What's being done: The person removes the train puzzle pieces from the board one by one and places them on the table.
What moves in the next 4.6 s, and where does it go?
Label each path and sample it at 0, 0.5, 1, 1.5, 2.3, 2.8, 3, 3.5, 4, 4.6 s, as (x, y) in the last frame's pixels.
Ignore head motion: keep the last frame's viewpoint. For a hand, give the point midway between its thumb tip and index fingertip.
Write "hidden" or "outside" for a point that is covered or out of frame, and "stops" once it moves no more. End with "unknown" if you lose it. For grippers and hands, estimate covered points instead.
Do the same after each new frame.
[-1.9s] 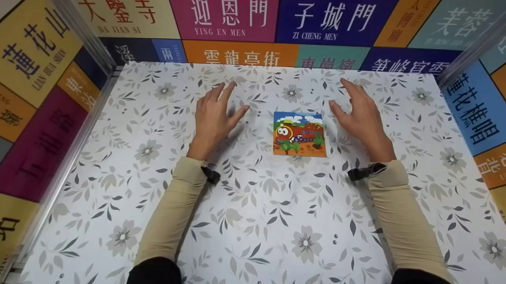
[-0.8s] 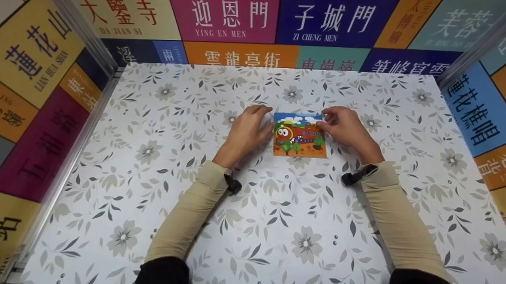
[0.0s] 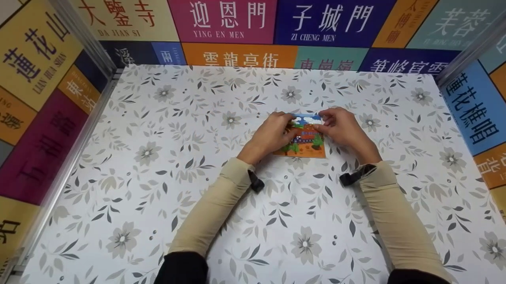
left hand: (302, 121) (306, 118) (309, 119) (311, 122) (312, 119) stops

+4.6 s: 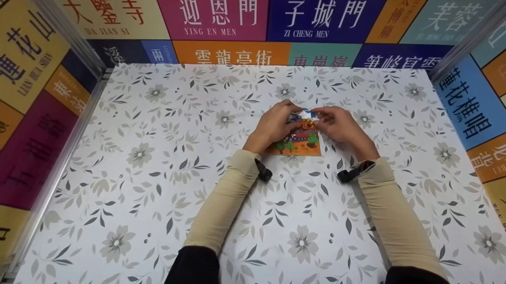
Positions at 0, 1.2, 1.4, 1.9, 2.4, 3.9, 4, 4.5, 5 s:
puzzle piece with cloud and red-brown tab: (304, 117) (260, 113) (257, 114) (254, 115) (254, 116) hidden hidden hidden hidden
left hand: (307, 114) (263, 109) (259, 110) (256, 111) (256, 111) (288, 113) (289, 115) (292, 115) (293, 117)

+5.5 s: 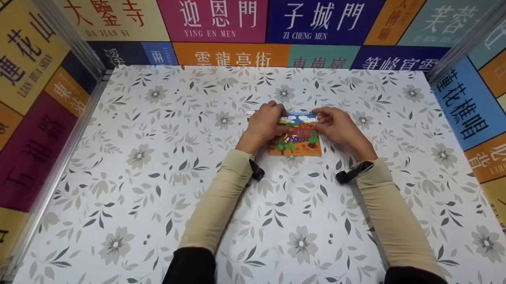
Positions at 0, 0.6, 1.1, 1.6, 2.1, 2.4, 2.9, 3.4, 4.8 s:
puzzle edge piece with cloud and greenery: (293, 118) (292, 118) (292, 118) (292, 118) (291, 117) (290, 117) (285, 117) (278, 116) (235, 113)
left hand: (294, 120) (294, 118) (296, 117) (296, 116) (295, 116) (294, 116) (289, 115) (282, 114) (239, 110)

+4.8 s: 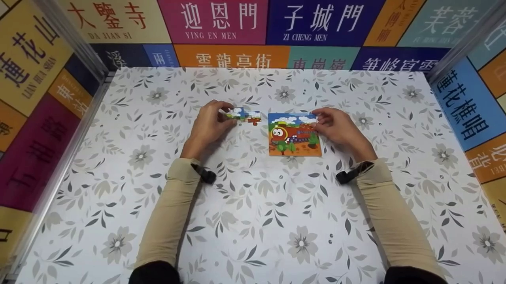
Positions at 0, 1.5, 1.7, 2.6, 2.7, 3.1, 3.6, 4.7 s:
left hand: (240, 111) (245, 109) (257, 112) (280, 119) (281, 119) (282, 121) (284, 117) (280, 115)

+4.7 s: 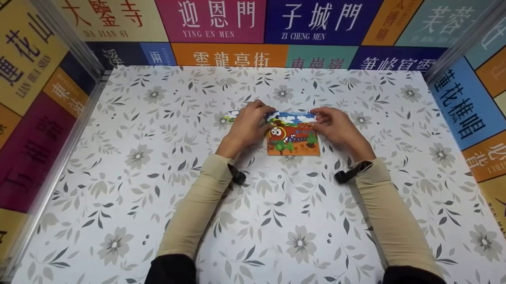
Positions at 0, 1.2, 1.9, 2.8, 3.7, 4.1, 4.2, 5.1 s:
puzzle corner piece with sky and yellow patch: (274, 118) (254, 115) (233, 114) (221, 118) stops
left hand: (278, 114) (257, 110) (235, 109) (222, 113) (221, 111) (240, 110) (254, 114) (308, 131)

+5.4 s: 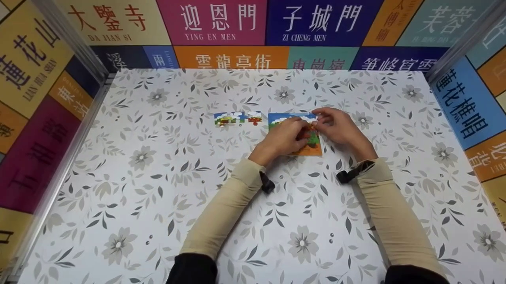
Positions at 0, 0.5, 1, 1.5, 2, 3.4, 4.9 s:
puzzle piece with red train carriage: (312, 133) (312, 132) (311, 132) (310, 132) (309, 131) (307, 131) (282, 127)
left hand: (314, 130) (313, 130) (313, 128) (315, 127) (314, 129) (315, 127) (293, 122)

